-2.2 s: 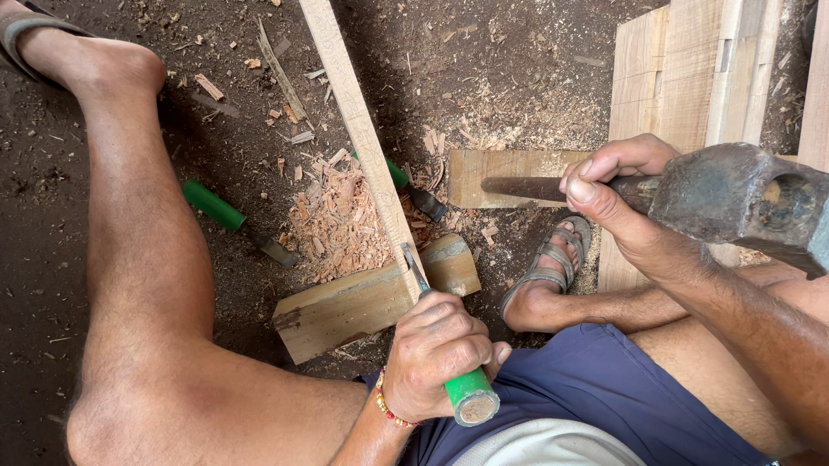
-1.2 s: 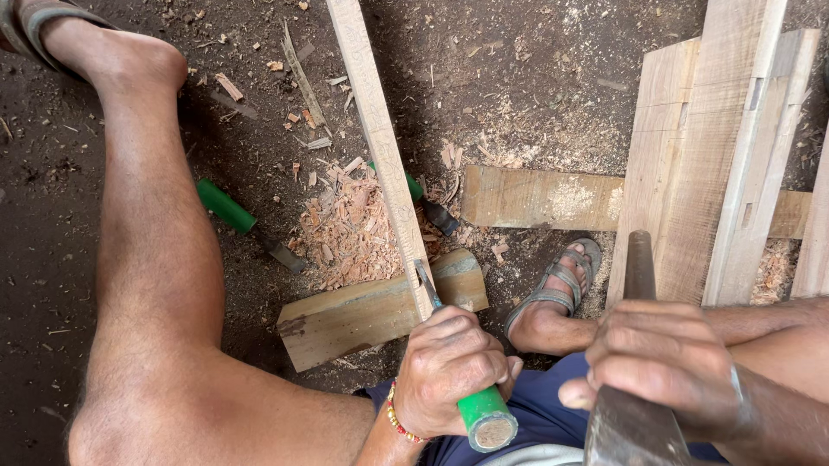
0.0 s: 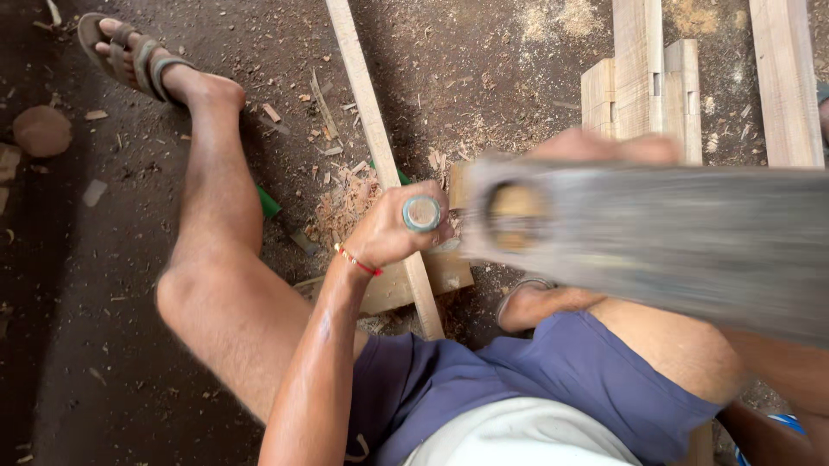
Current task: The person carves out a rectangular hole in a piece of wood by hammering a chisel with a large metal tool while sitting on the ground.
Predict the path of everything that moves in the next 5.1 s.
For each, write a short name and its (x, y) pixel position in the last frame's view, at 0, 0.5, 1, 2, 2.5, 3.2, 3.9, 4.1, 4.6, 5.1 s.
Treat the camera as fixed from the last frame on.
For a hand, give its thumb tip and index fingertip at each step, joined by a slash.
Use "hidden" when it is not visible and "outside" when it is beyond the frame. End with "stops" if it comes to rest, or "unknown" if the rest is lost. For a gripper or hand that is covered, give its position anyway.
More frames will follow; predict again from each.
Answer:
green-handled chisel: (420, 215) (418, 229) (421, 230) (383, 195) (409, 291) (423, 284) (422, 273) (432, 271) stops
metal adze hammer with long handle: (609, 227) (611, 236) (633, 248) (605, 210) (600, 176) (602, 138) (591, 141) (587, 143) (557, 176) (550, 218)
left hand: (443, 239)/(443, 219) (444, 246)/(445, 224) (448, 244)/(436, 227) (431, 208)/(408, 200) (442, 319)/(430, 296) (453, 325)/(448, 290) (451, 311)/(444, 281) (460, 300)/(456, 275) stops
right hand: (504, 237)/(517, 192) (508, 229)/(511, 198) (518, 221)/(516, 198) (514, 200)/(535, 197) (536, 170)/(561, 163) (545, 140)/(571, 137) (541, 145)/(563, 140) (538, 146)/(560, 140) (512, 184)/(529, 164) (500, 273)/(510, 242)

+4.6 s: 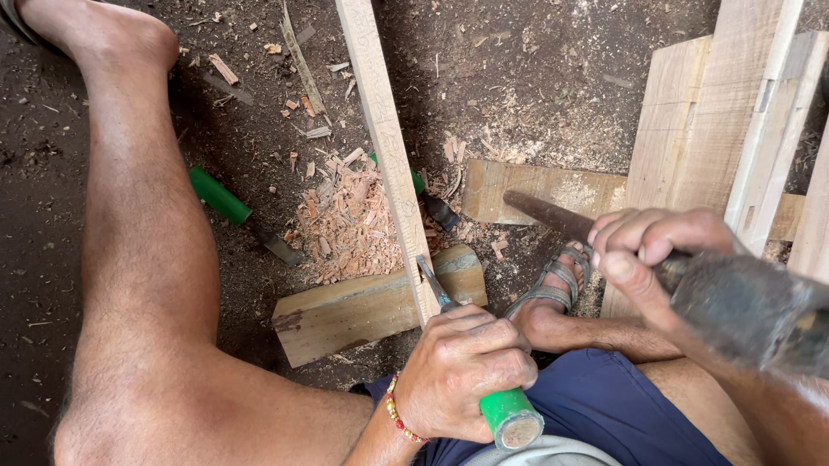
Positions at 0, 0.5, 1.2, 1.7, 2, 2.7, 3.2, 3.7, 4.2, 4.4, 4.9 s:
green-handled chisel: (481, 364) (480, 365) (474, 359) (448, 306) (442, 262) (430, 272) (429, 274) (440, 248) (393, 280) (364, 297) (348, 318)
metal adze hammer with long handle: (693, 285) (677, 349) (632, 387) (677, 428) (631, 320) (667, 382) (671, 411) (705, 350) (728, 229) (714, 217) (737, 213)
left hand: (525, 417)/(518, 381) (530, 424)/(518, 380) (525, 411)/(509, 375) (485, 333)/(499, 301) (479, 298)/(500, 257) (458, 297)/(468, 270) (454, 293)/(454, 281) (495, 266)/(461, 248) (437, 282)/(413, 261) (399, 284)/(391, 286) (387, 313)/(370, 318)
right hand: (608, 266)/(646, 251) (586, 398)/(617, 375) (589, 393)/(590, 377) outside/(603, 404) (539, 346)/(568, 288) (564, 398)/(595, 336) (551, 413)/(581, 359) (590, 314)/(607, 297) (649, 202)/(679, 200) (634, 195)/(656, 188) (649, 189)/(666, 185)

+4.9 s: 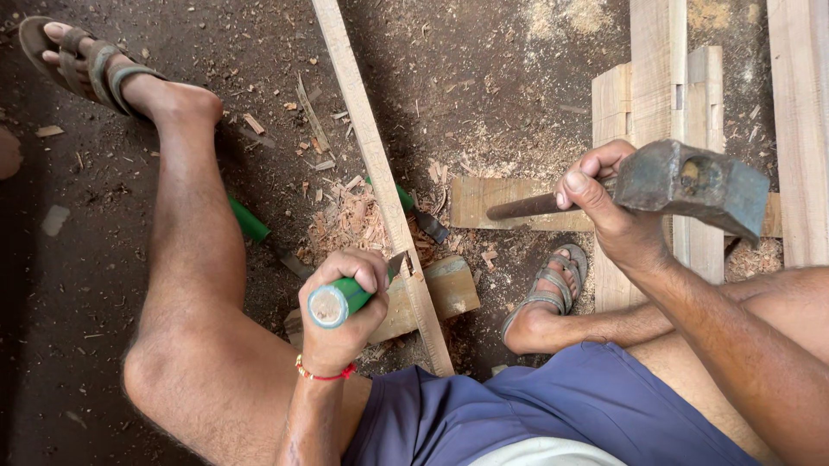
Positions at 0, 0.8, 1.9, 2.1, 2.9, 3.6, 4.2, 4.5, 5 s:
green-handled chisel: (355, 290) (380, 272) (435, 275) (431, 267) (420, 277) (340, 273) (314, 316) (316, 318) (326, 323)
metal adze hammer with long handle: (641, 185) (632, 201) (579, 307) (560, 305) (538, 297) (639, 214) (641, 199) (643, 189) (639, 175)
left hand: (386, 291)/(369, 285) (407, 283)/(399, 272) (471, 288)/(467, 273) (469, 284)/(466, 266) (458, 286)/(456, 268) (364, 249)/(341, 251) (339, 318)/(300, 314) (340, 328)/(298, 319) (348, 336)/(310, 326)
right hand: (572, 178)/(587, 175) (548, 201)/(560, 200) (510, 316)/(543, 290) (499, 332)/(525, 308) (489, 312)/(498, 286) (569, 204)/(594, 199) (569, 193)/(597, 190) (571, 185)/(601, 182) (564, 176)/(594, 170)

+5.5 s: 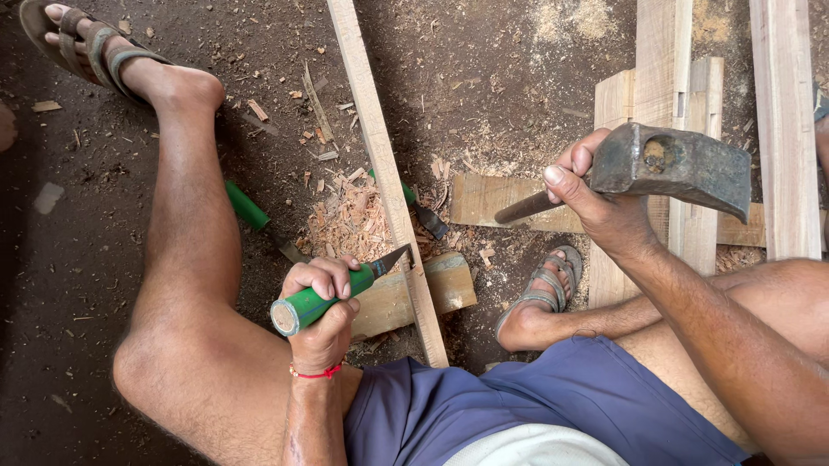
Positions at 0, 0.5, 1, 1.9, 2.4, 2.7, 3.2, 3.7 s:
green-handled chisel: (337, 289) (348, 283) (356, 286) (384, 262) (398, 249) (415, 232) (455, 193) (522, 205)
metal adze hammer with long handle: (622, 171) (602, 178) (461, 258) (504, 273) (536, 290) (533, 255) (784, 171) (784, 179)
left hand: (357, 303)/(327, 295) (378, 291)/(353, 284) (392, 277)/(378, 246) (423, 264)/(415, 235) (433, 257)/(425, 245) (435, 257)/(421, 228) (490, 215)/(482, 185) (539, 235)/(544, 202)
right hand: (552, 173)/(577, 165) (507, 200)/(525, 203) (434, 256)/(407, 246) (468, 274)/(463, 266) (484, 317)/(489, 266) (487, 268)/(491, 246) (704, 143)/(721, 146) (791, 131)/(791, 161)

